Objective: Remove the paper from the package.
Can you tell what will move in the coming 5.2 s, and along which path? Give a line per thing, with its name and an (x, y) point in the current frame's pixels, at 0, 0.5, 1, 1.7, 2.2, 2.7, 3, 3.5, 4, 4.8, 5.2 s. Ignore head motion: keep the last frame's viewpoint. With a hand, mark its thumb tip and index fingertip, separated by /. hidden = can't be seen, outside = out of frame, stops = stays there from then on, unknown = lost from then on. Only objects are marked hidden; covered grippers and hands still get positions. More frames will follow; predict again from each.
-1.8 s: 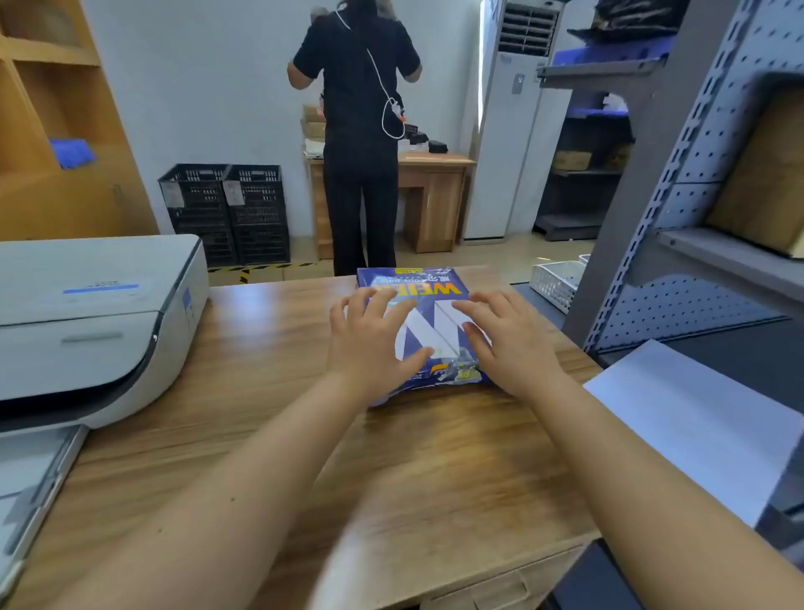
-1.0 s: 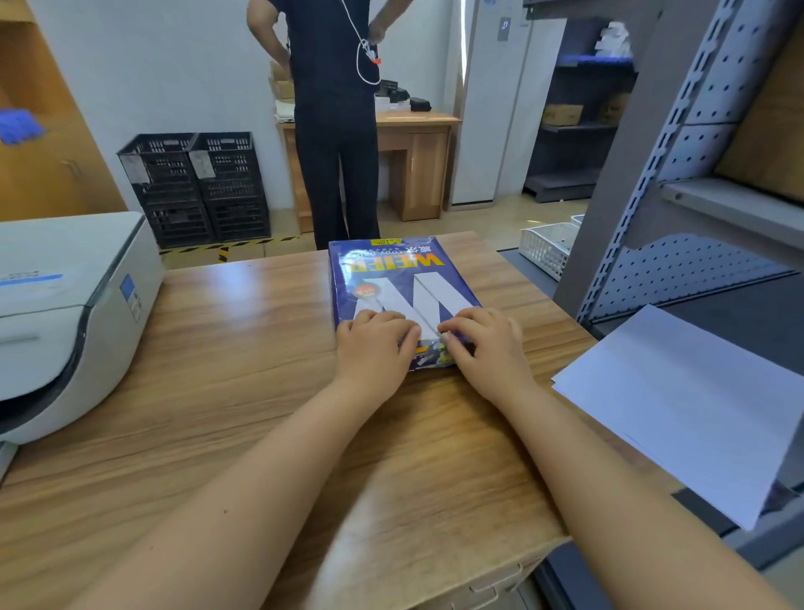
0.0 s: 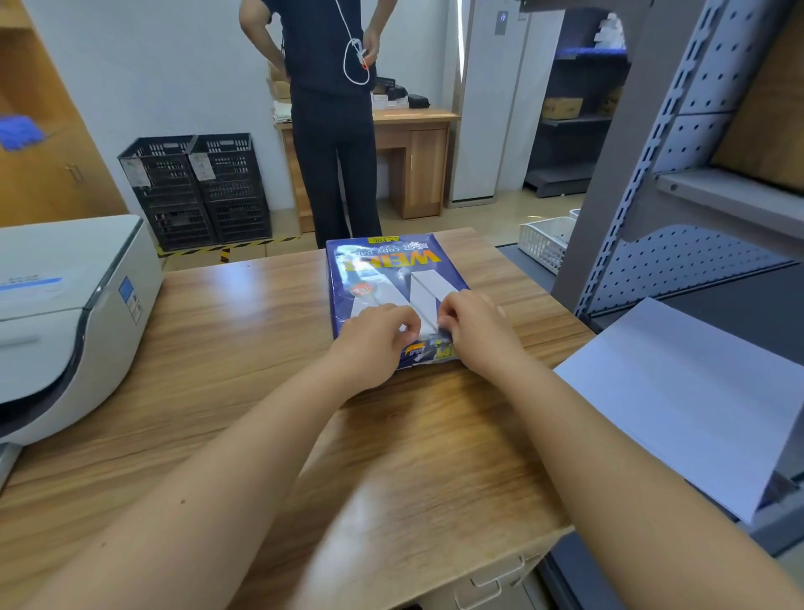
blue printer paper package: (396, 296) (399, 299) (406, 311) (411, 318) (409, 320) (404, 305) (402, 300) stops
left hand: (400, 327)/(410, 337) (413, 360)/(417, 368) (428, 404)/(425, 404) (440, 430)/(436, 426) (437, 452)/(449, 394) (382, 361)/(395, 305) (410, 344)/(411, 285) (394, 335)/(410, 328) (415, 346)/(421, 334) (410, 340)/(416, 331) (409, 337)/(414, 333)
right hand: (450, 314)/(442, 323) (462, 350)/(454, 354) (475, 385)/(470, 391) (471, 417)/(469, 421) (475, 428)/(466, 394) (470, 369)/(465, 367) (461, 353)/(454, 349) (444, 349)/(439, 340) (444, 337)/(437, 333) (441, 333)/(438, 330) (437, 330)/(436, 328)

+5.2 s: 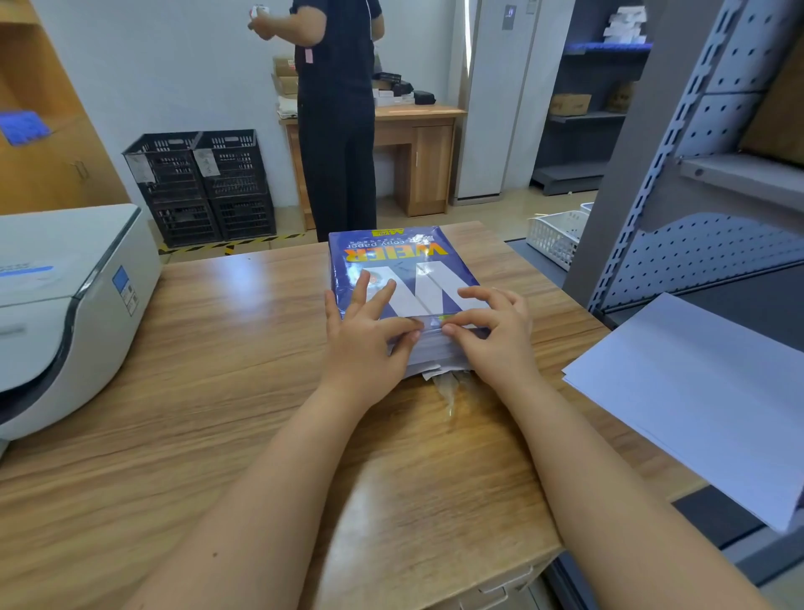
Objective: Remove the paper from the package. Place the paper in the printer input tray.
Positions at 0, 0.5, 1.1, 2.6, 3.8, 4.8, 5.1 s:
white sheet of paper: hidden hidden hidden (451, 388) (446, 396) (458, 419) (460, 420)
left hand: (415, 331)/(420, 327) (417, 333)/(418, 330) (405, 341)/(409, 351) (398, 423)/(453, 380) (352, 426)/(360, 380) (350, 463)/(352, 410) (351, 474)/(352, 416)
right hand: (445, 324)/(443, 322) (449, 321)/(447, 323) (459, 335)/(462, 337) (532, 371)/(519, 369) (530, 390)/(524, 367) (560, 433)/(553, 411) (544, 406)/(542, 394)

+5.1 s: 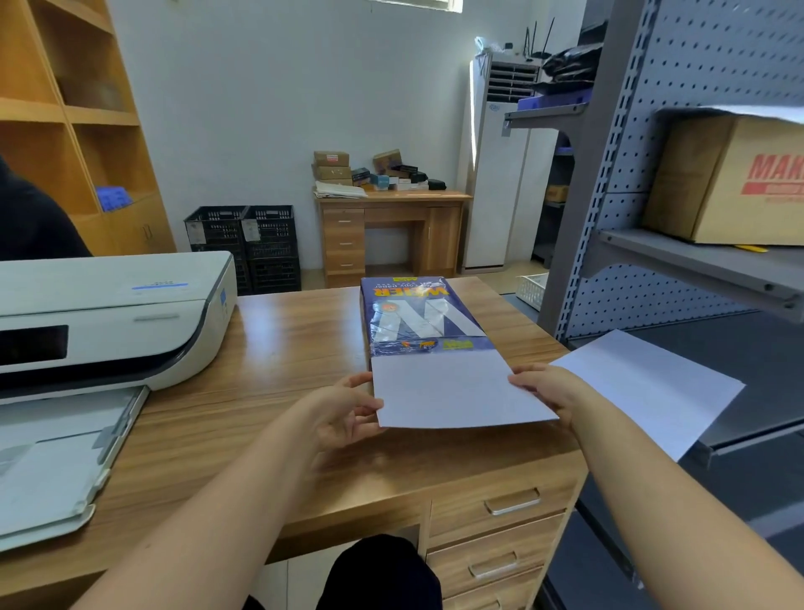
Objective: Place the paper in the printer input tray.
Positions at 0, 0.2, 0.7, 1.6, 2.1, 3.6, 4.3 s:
white sheet of paper: (452, 386) (454, 394) (457, 390) (476, 425) (417, 406) (132, 434) outside
left hand: (380, 411)/(381, 381) (380, 395)/(384, 379) (380, 406)/(386, 386) (387, 450)/(392, 433) (322, 427)/(330, 403) outside/(22, 430) outside
right hand: (509, 381)/(509, 376) (510, 385)/(509, 376) (522, 395)/(519, 388) (558, 440)/(555, 425) (506, 421)/(506, 400) (225, 414)/(234, 397) (45, 528)/(67, 496)

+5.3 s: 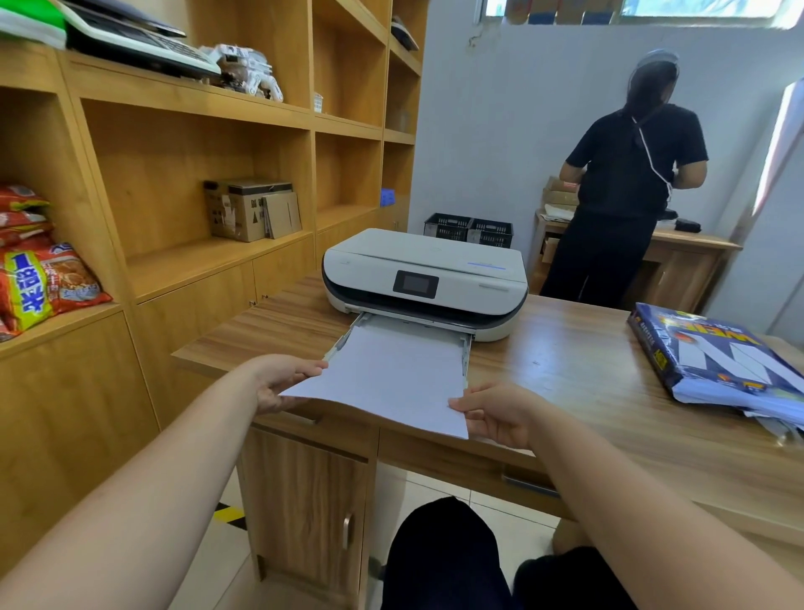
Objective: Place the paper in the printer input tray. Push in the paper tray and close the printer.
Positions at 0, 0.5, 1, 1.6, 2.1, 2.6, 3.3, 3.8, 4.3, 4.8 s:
white sheet of paper: (394, 372) (392, 370) (395, 363) (395, 359) (402, 357) (400, 356) (404, 348) (407, 343) (405, 346) (403, 339)
left hand: (324, 376)/(331, 373) (326, 370)/(332, 365) (319, 379)/(320, 382) (321, 368)/(328, 372) (319, 381)/(326, 377) (315, 377)/(327, 367) (336, 352)/(342, 351) (334, 356)/(342, 355) (337, 348)/(335, 354) (323, 312)/(328, 314)
right hand: (450, 411)/(451, 405) (446, 400)/(443, 396) (449, 392)/(450, 387) (441, 404)/(439, 398) (448, 403)/(450, 391) (440, 398)/(445, 386) (446, 388)/(451, 371) (449, 373)/(459, 357) (452, 386)/(455, 371) (477, 350)/(476, 343)

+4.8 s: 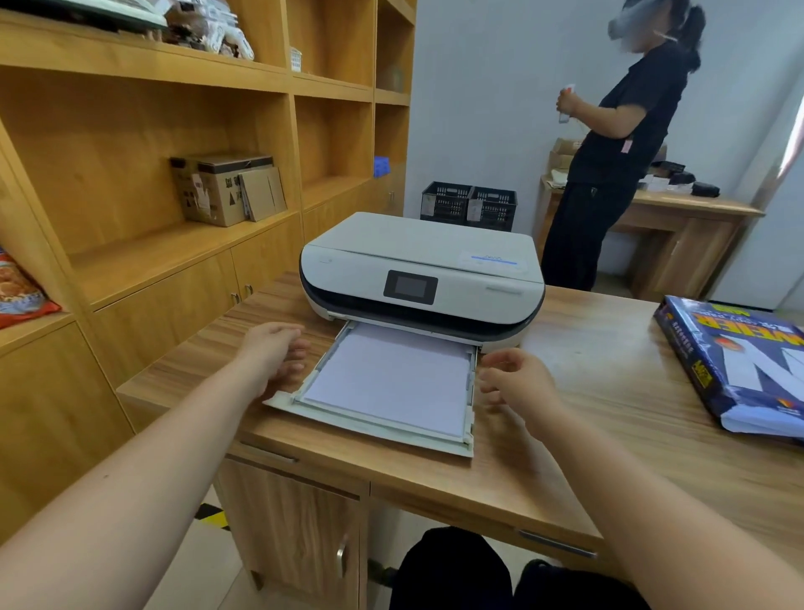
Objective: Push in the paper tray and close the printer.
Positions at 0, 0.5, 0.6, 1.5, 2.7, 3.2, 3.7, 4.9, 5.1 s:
light gray printer paper tray: (389, 389) (389, 389) (389, 389) (389, 389) (393, 390) (390, 388) (388, 382) (413, 347) (414, 344)
left hand: (298, 331)/(305, 331) (293, 300)/(328, 317) (293, 301)/(329, 319) (305, 304)/(330, 308) (385, 442)/(391, 366) (387, 428)/(396, 355) (393, 405)/(400, 339) (414, 352)/(413, 296) (415, 350)/(413, 294)
right hand: (486, 375)/(485, 364) (506, 341)/(483, 348) (513, 338)/(486, 349) (508, 339)/(487, 346) (389, 444)/(397, 367) (389, 431)/(396, 358) (411, 413)/(390, 371) (428, 345)/(440, 292) (430, 343)/(442, 290)

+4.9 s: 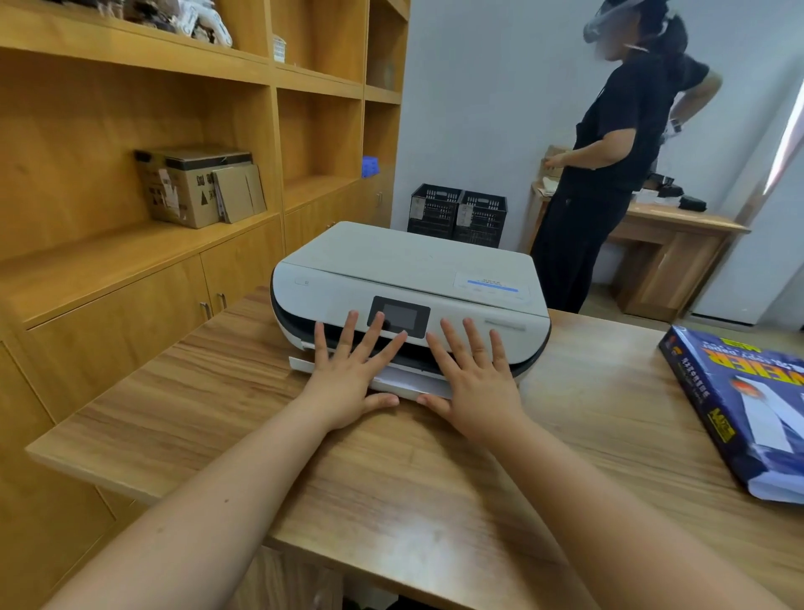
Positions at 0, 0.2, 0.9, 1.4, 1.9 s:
left hand: (401, 396)/(401, 330) (402, 393)/(401, 328) (401, 387)/(393, 298) (402, 382)/(394, 298) (404, 374)/(393, 298)
right hand: (417, 390)/(432, 327) (420, 387)/(435, 324) (416, 389)/(431, 314) stops

